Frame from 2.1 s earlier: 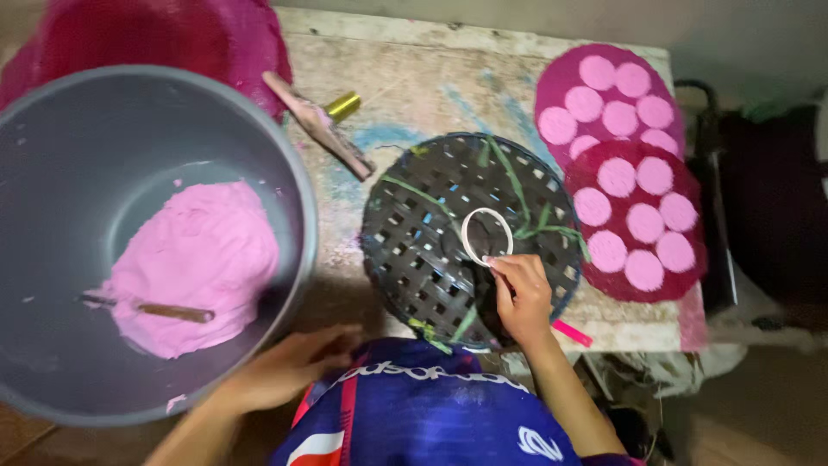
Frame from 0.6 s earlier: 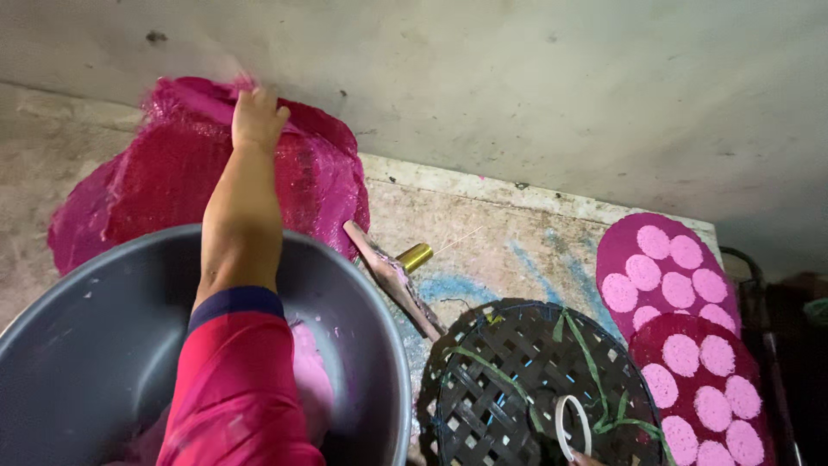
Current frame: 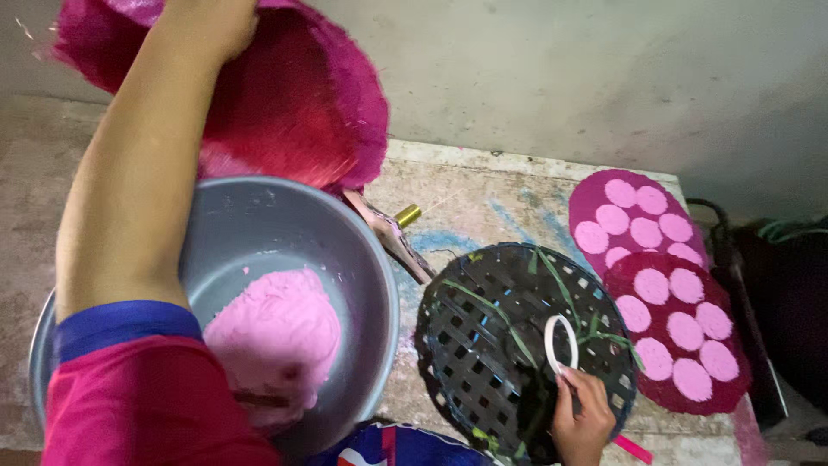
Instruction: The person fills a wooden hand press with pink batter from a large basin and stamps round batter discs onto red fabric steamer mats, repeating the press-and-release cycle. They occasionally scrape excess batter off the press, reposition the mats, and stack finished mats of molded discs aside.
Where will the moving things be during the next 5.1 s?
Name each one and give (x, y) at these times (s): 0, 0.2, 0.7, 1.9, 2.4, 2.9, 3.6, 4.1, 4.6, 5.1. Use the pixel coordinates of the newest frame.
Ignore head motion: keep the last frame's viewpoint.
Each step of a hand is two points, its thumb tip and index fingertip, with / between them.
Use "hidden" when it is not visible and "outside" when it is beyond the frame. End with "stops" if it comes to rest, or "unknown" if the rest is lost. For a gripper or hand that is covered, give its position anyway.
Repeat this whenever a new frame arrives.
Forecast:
white plastic ring: (560, 344) (578, 350) (679, 390) (513, 383) stops
red and pink layered mesh mats: (362, 176) (410, 182) (564, 203) (522, 330) stops
magenta mesh mat: hidden hidden hidden (450, 180) (461, 161) (289, 93) (274, 112) (266, 122) stops
wooden press handle with white plunger: (380, 229) (380, 229) (380, 229) (380, 229) (380, 229) (380, 229) (411, 209) outside outside outside
press handle with brass barrel: (395, 228) (395, 228) (395, 228) (395, 228) (395, 228) (395, 228) (382, 365) outside outside (282, 449)
right hand: (562, 379)/(566, 371) (578, 387)/(580, 377) (676, 424)/(680, 416) (437, 249)/(445, 197) (423, 150)/(423, 147) (338, 64)/(349, 50) (422, 227)/(447, 207) outside outside (571, 448)/(568, 440)

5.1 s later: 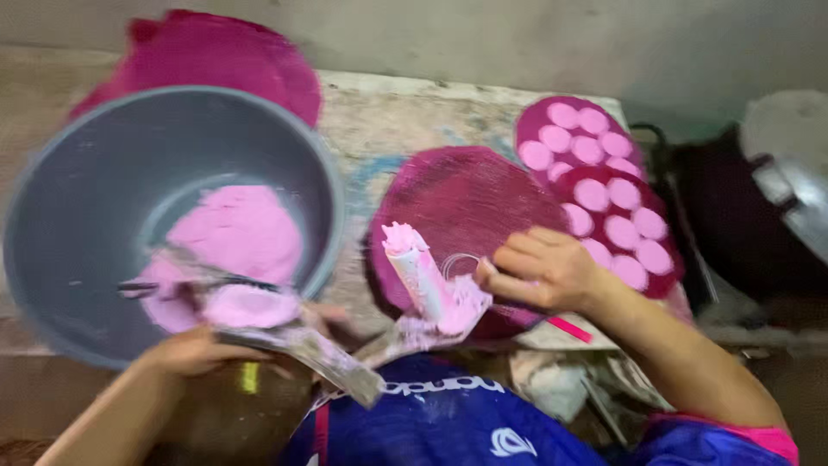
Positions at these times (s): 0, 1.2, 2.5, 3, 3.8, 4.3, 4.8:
wooden press handle with white plunger: (440, 317) (23, 189) (155, 178) (140, 168) (203, 180) (150, 158) (112, 141)
press handle with brass barrel: (252, 317) (59, 282) (168, 245) (159, 238) (193, 238) (157, 236) (129, 218)
wooden-handled knife: (188, 283) hidden (157, 234) (169, 229) (174, 220) (176, 215) (201, 221)
left hand: (286, 355)/(316, 328) (72, 262)/(61, 253) (161, 248)/(159, 215) (173, 243)/(168, 198) (193, 235)/(197, 206) (152, 226)/(132, 165) (143, 211)/(134, 176)
right hand: (491, 282)/(486, 272) (210, 287)/(216, 285) (239, 258)/(219, 239) (233, 250)/(217, 232) (204, 249)/(196, 234) (235, 235)/(223, 213) (221, 239)/(207, 216)

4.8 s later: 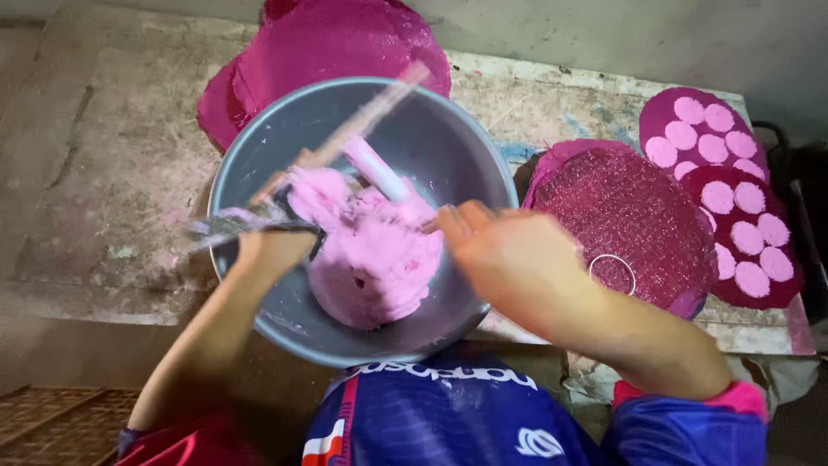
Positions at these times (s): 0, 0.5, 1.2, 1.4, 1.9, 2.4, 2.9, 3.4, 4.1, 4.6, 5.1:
wooden press handle with white plunger: (339, 142) (315, 88) (285, 69) (476, 172) (437, 368) (503, 313) outside (743, 283) (648, 255) (659, 245) (661, 247)
press handle with brass barrel: (304, 210) (288, 169) (247, 156) (373, 243) (373, 312) (457, 312) (806, 259) (689, 301) (625, 275) (630, 257) (631, 260)
wooden-handled knife: (411, 225) (371, 226) (310, 300) stops
left hand: (337, 208)/(334, 173) (319, 170)/(290, 122) (290, 188)/(281, 170) (382, 271)/(398, 259) (394, 323)/(385, 287) (493, 290)/(502, 229) (657, 245)/(645, 226) (641, 224)/(668, 198) (552, 193)/(564, 195) (571, 180)/(581, 183) (567, 188)/(579, 190)
right hand: (455, 249)/(440, 225) (410, 249)/(397, 221) (382, 262)/(360, 220) (494, 186)/(468, 120) (438, 385)/(424, 359) (566, 399)/(501, 301) outside/(767, 296) (777, 315)/(699, 331) (700, 278)/(694, 333) (703, 269)/(692, 299) (702, 272)/(701, 312)

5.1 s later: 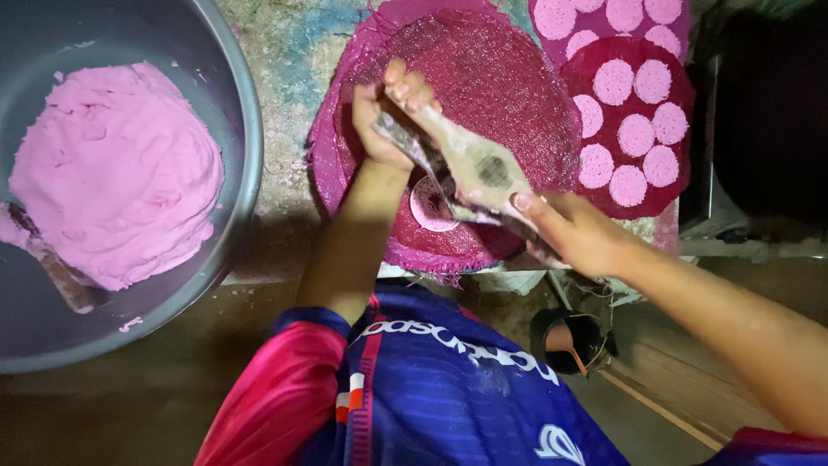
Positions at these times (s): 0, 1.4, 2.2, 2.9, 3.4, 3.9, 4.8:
white plastic ring: (437, 203) (391, 146) (403, 150) (403, 150) (403, 150) (404, 170) (403, 177)
wooden press handle with white plunger: (481, 166) hidden hidden hidden (649, 168) (651, 181) (424, 137)
press handle with brass barrel: (446, 184) (578, 220) (556, 226) (564, 207) (591, 181) (593, 179) (397, 169)
left hand: (372, 81)/(384, 85) (424, 198)/(400, 107) (538, 320)/(578, 276) (555, 305)/(593, 260) (333, 176)/(282, 128) (396, 203)/(396, 196) (268, 48)/(307, 73)
right hand: (519, 199)/(522, 241) (567, 269)/(542, 288) (538, 302)/(538, 338) (541, 297)/(552, 332) (626, 226)/(544, 236) (646, 232)/(547, 223) (468, 161)/(484, 202)

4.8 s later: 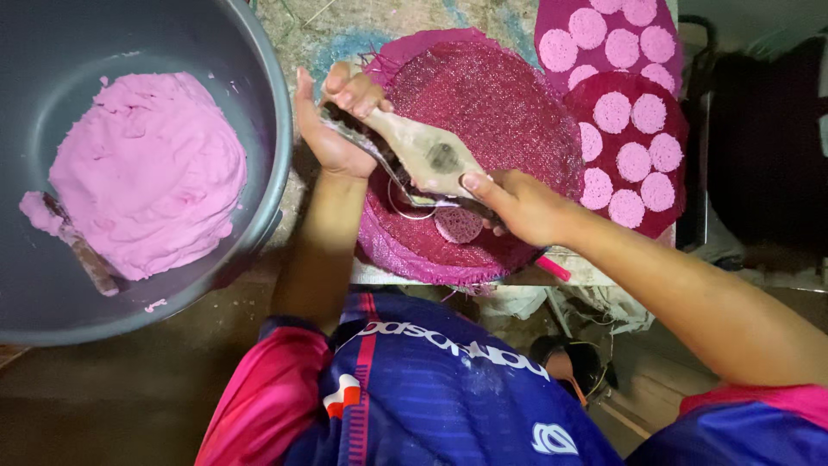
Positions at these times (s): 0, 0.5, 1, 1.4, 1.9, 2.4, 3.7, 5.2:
white plastic ring: (414, 194) (414, 194) (414, 194) (414, 194) (414, 194) (412, 122) (397, 98) (397, 98)
wooden press handle with white plunger: (433, 155) (443, 151) (435, 161) (435, 148) (512, 142) (600, 200) (200, 240) outside
press handle with brass barrel: (408, 184) (420, 176) (414, 185) (416, 173) (473, 143) (569, 206) (22, 251) outside
left hand: (300, 73)/(333, 95) (330, 77)/(352, 99) (326, 85)/(347, 107) (327, 72)/(346, 94) (405, 188)/(399, 123) (437, 178)/(417, 72) outside/(74, 248) outside
right hand: (473, 179)/(486, 218) (472, 175)/(488, 182) (467, 178)/(485, 211) (467, 167)/(484, 187) (530, 200)/(500, 192) (586, 252)/(550, 243) (262, 171)/(246, 174) (172, 215)/(189, 213)

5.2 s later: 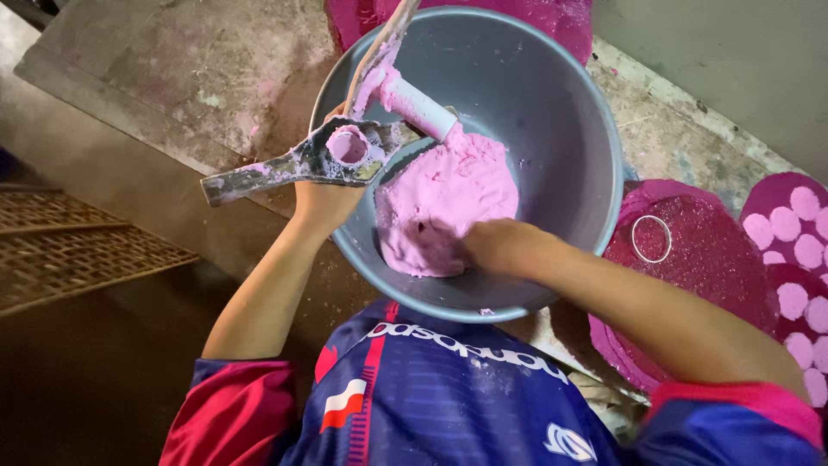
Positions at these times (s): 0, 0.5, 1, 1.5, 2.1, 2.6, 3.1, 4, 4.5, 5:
wooden press handle with white plunger: (375, 75) (494, 140) (467, 123) (453, 86) (447, 103) (409, 46) (394, 6) (669, 221) (555, 341) (631, 360)
press handle with brass barrel: (344, 148) (430, 208) (411, 192) (396, 156) (396, 171) (379, 124) (394, 128) (467, 232) (463, 288) (575, 288)
wooden-handled knife: hidden (586, 211) (538, 223) (558, 203) (527, 199) (537, 154) (479, 144) (384, 223) stops
left hand: (378, 157)/(362, 113) (451, 212)/(453, 139) (443, 196)/(444, 146) (431, 171)/(430, 134) (438, 177)/(434, 122) (430, 150)/(414, 101) (419, 127)/(389, 58) (482, 273)/(499, 238) (492, 308)/(494, 263) (604, 313)/(612, 244)
right hand: (468, 260)/(469, 261) (577, 223)/(557, 205) (597, 268)/(581, 248) (612, 245)/(594, 214) (594, 256)/(573, 219) (559, 216)/(551, 176) (494, 202)/(488, 169) (661, 250)/(680, 111) (540, 358)/(556, 327) (651, 447)/(598, 352)

